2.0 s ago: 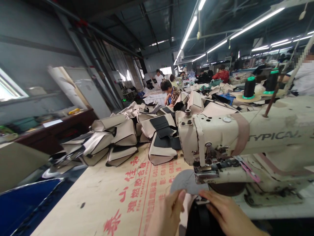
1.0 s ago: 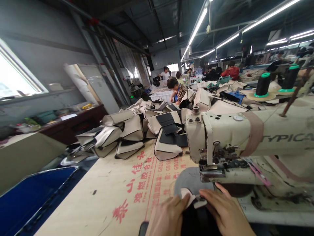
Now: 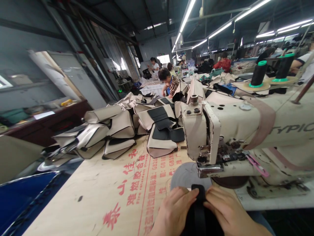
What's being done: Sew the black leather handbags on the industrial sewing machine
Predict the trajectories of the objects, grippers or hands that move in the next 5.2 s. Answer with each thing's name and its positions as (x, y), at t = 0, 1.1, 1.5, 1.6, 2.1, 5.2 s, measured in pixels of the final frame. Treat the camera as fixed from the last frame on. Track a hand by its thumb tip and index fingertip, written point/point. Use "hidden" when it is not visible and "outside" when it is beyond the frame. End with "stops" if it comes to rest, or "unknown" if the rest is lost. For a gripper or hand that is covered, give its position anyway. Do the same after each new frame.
black and beige leather handbag: (197, 216) (201, 223) (191, 230) (193, 229) (193, 221) (160, 177)
left hand: (191, 203)/(200, 194) (184, 216)/(196, 191) (187, 201)/(198, 194) (188, 200)/(196, 190) (190, 192)/(198, 189) (193, 163)/(194, 178)
right hand: (208, 204)/(207, 210) (207, 198)/(203, 201) (207, 197)/(201, 198) (207, 196)/(202, 196) (206, 195)/(198, 188) unknown

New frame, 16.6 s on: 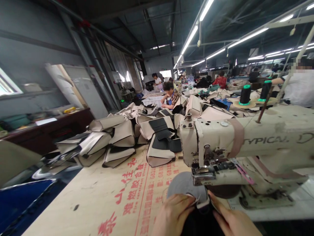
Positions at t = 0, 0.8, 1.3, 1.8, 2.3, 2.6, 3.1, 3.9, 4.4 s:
black and beige leather handbag: (200, 220) (197, 219) (198, 215) (198, 213) (199, 212) (197, 210) (199, 211) (198, 216) (199, 222)
left hand: (192, 210)/(199, 203) (190, 214)/(194, 205) (189, 209)/(199, 200) (191, 206)/(194, 203) (191, 209)/(200, 199) (189, 206)/(194, 196) (190, 202)/(192, 195) (189, 205)/(195, 209) (192, 210)/(194, 212)
right hand: (218, 211)/(207, 193) (206, 209)/(196, 206) (205, 204)/(205, 214) (207, 202)/(200, 205) (206, 202)/(204, 210) (207, 200)/(201, 206) (207, 203)/(202, 208) (205, 201)/(198, 201) (207, 202)/(198, 202)

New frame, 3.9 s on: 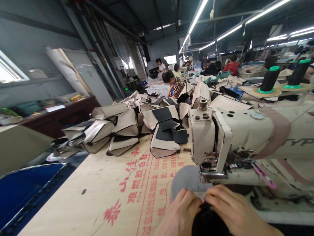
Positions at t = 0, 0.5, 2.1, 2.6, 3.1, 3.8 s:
black and beige leather handbag: (207, 223) (208, 230) (187, 196) (175, 211) (175, 211) (175, 201)
left hand: (196, 209)/(203, 214) (199, 215)/(202, 218) unknown
right hand: (215, 206)/(207, 204) (217, 208)/(206, 206) (205, 177)/(198, 175) (205, 180)/(200, 180) (205, 180)/(198, 179) (205, 181)/(204, 189)

